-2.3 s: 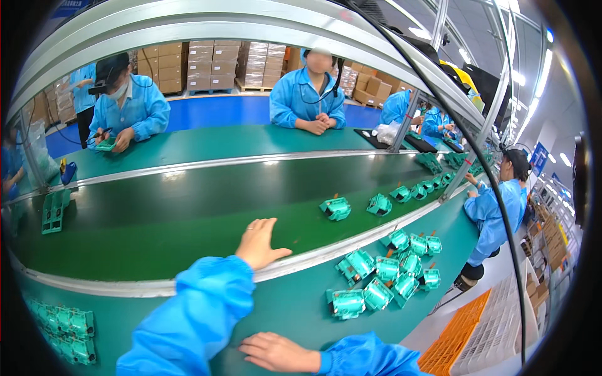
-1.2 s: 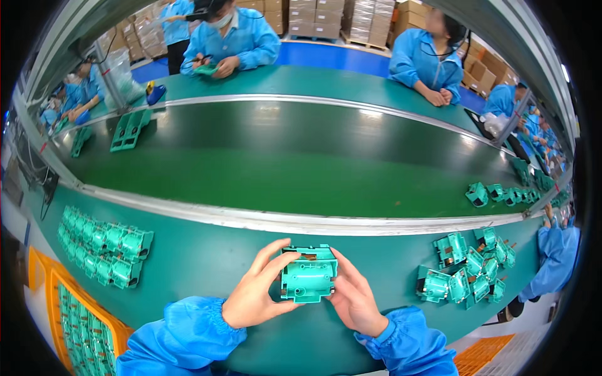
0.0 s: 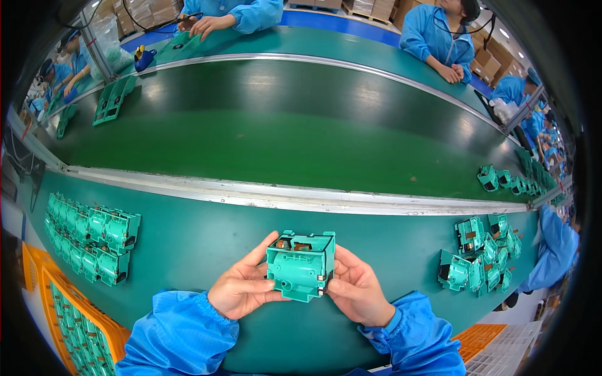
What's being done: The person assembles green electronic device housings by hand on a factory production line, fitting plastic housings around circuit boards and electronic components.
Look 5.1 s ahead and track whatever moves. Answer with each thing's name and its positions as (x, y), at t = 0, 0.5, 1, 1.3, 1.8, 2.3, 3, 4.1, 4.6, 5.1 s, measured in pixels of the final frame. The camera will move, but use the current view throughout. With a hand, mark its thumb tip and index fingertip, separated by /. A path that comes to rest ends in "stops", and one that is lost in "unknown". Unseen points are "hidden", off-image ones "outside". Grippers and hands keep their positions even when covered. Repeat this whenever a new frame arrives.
green plastic housing with ribbon cable: (300, 267) (298, 264) (305, 270) (296, 267) (301, 273) (173, 285) (132, 276) stops
green plastic housing with ribbon cable: (487, 178) (487, 178) (487, 178) (487, 178) (487, 178) (487, 178) (487, 178) (465, 175) (471, 211) (299, 273)
left hand: (274, 286)/(276, 236) (274, 292)/(267, 236) (274, 303)/(274, 254) (276, 295)/(272, 242) (292, 300)/(282, 243) (201, 309)/(159, 263) (150, 284)/(124, 255) (317, 276)/(323, 247) (339, 313)/(351, 281) (271, 288)/(292, 258)
right hand: (335, 276)/(320, 243) (334, 278)/(324, 238) (327, 291)/(326, 244) (328, 294)/(329, 245) (322, 290)/(319, 257) (324, 283)/(325, 266) (380, 347)/(378, 319) (463, 192)/(478, 167) (468, 248)/(503, 180) (339, 278)/(332, 239)

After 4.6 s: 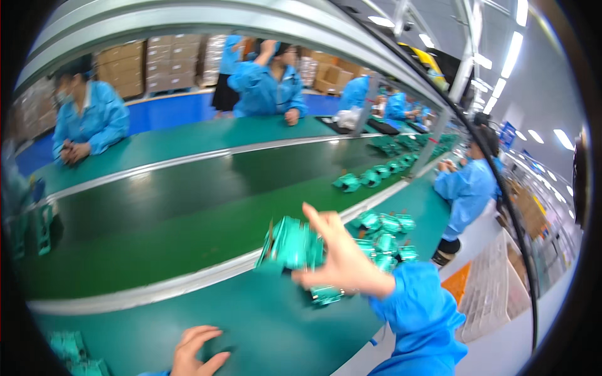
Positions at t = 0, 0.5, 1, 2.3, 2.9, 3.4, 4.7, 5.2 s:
green plastic housing with ribbon cable: (292, 246) (179, 335) (186, 332) (182, 327) (186, 332) (175, 336) (91, 340) (93, 342)
green plastic housing with ribbon cable: (325, 293) (325, 293) (325, 293) (325, 293) (325, 293) (325, 293) (325, 293) (312, 295)
left hand: (228, 356)/(220, 331) (170, 349)/(177, 328) (169, 342)/(171, 319) (184, 351)/(166, 318) (190, 355)/(170, 321) (203, 356)/(157, 322) (101, 351)/(73, 329) (218, 365)/(205, 340)
right hand: (302, 275)/(311, 207) (207, 331)/(196, 307) (210, 326)/(193, 317) (208, 341)/(197, 307) (214, 335)/(199, 319) (206, 344)/(197, 334) (237, 347)/(220, 324) (322, 310)/(310, 270)

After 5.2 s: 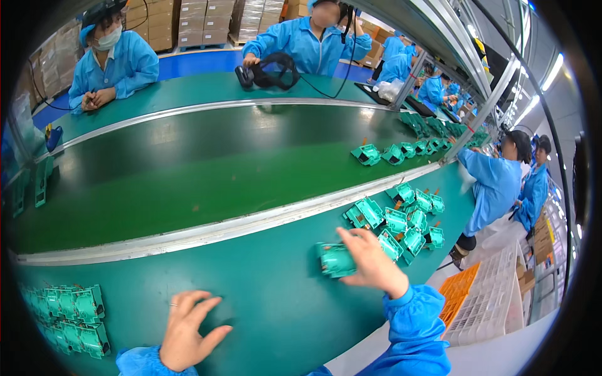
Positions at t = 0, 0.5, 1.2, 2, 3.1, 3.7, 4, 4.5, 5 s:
green plastic housing with ribbon cable: (337, 259) (210, 289) (206, 292) (215, 306) (197, 309) (190, 323) (130, 342) (126, 338) (120, 340)
left hand: (227, 332)/(216, 303) (195, 306)/(205, 286) (183, 304)/(200, 282) (212, 328)/(189, 281) (161, 318)/(213, 292) (175, 342)/(189, 303) (149, 357)/(114, 332) (146, 350)/(115, 334) (150, 338)/(110, 309)
right hand: (344, 277)/(340, 231) (232, 312)/(218, 257) (238, 291)/(222, 260) (250, 318)/(229, 289) (227, 339)/(218, 274) (229, 330)/(228, 267) (229, 321)/(223, 278) (247, 311)/(230, 286) (393, 262)/(403, 226)

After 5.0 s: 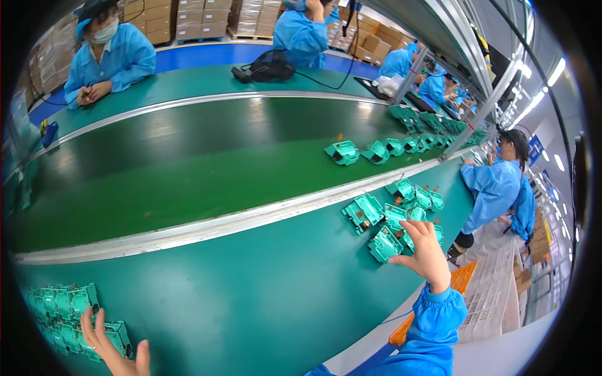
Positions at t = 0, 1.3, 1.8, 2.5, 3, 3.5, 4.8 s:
green plastic housing with ribbon cable: (342, 152) (332, 146) (187, 295) (189, 296) (184, 301) (183, 307) (154, 313)
left hand: (143, 342)/(101, 313) (218, 322)/(202, 295) (192, 318)/(194, 291) (172, 304)/(187, 284) (203, 336)/(172, 281) (192, 331)/(185, 287) (186, 325)/(136, 288)
right hand: (389, 260)/(400, 223) (328, 156)/(346, 128) (220, 327)/(227, 258) (231, 294)/(212, 272) (230, 316)/(216, 299) (225, 327)/(210, 314) (194, 334)/(160, 288)

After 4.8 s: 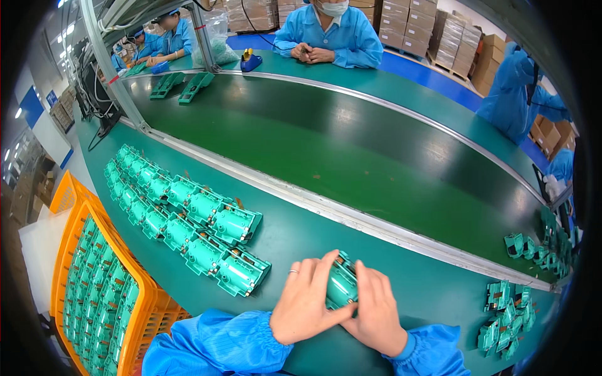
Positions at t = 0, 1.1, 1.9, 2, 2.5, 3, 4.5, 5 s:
green plastic housing with ribbon cable: (341, 281) (263, 235) stops
green plastic housing with ribbon cable: (515, 245) (515, 245) (493, 227) (464, 255) (375, 287) (372, 293) (372, 295) (374, 290)
left hand: (348, 303)/(333, 250) (338, 314)/(353, 278) (361, 319)/(377, 288) (368, 329)/(378, 295) (350, 286)/(369, 273) (349, 290)/(365, 281) (346, 287)/(363, 274) (364, 310)/(363, 265)
right hand: (338, 312)/(361, 264) (474, 251)/(488, 228) (492, 251)/(518, 213) (459, 286)/(498, 232) (408, 301)/(411, 270) (405, 301)/(392, 277) (383, 321)/(392, 276) (373, 325)/(394, 282)

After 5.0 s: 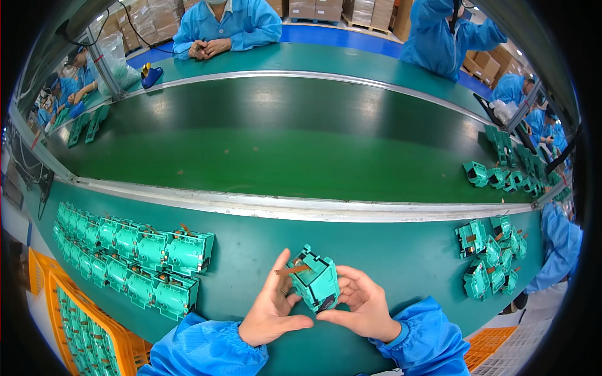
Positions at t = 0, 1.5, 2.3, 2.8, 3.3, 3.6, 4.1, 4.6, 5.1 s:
green plastic housing with ribbon cable: (313, 280) (246, 273) (212, 255) (187, 250) stops
green plastic housing with ribbon cable: (476, 174) (476, 174) (476, 174) (476, 174) (458, 170) (449, 165) (318, 272) (312, 273) (321, 275)
left hand: (304, 307)/(293, 255) (247, 314)/(205, 274) (197, 302)/(158, 276) (165, 299)/(131, 266) (286, 298)/(287, 256) (307, 298)/(312, 263) (287, 293)/(305, 266) (280, 275)/(301, 262) (286, 280)/(307, 266)
right hand: (323, 318)/(331, 267) (270, 294)/(260, 245) (232, 273)/(213, 240) (272, 259)/(265, 218) (446, 170)/(470, 164) (442, 167)/(465, 156) (318, 319)/(373, 249) (348, 272)/(329, 253) (351, 276)/(330, 258)

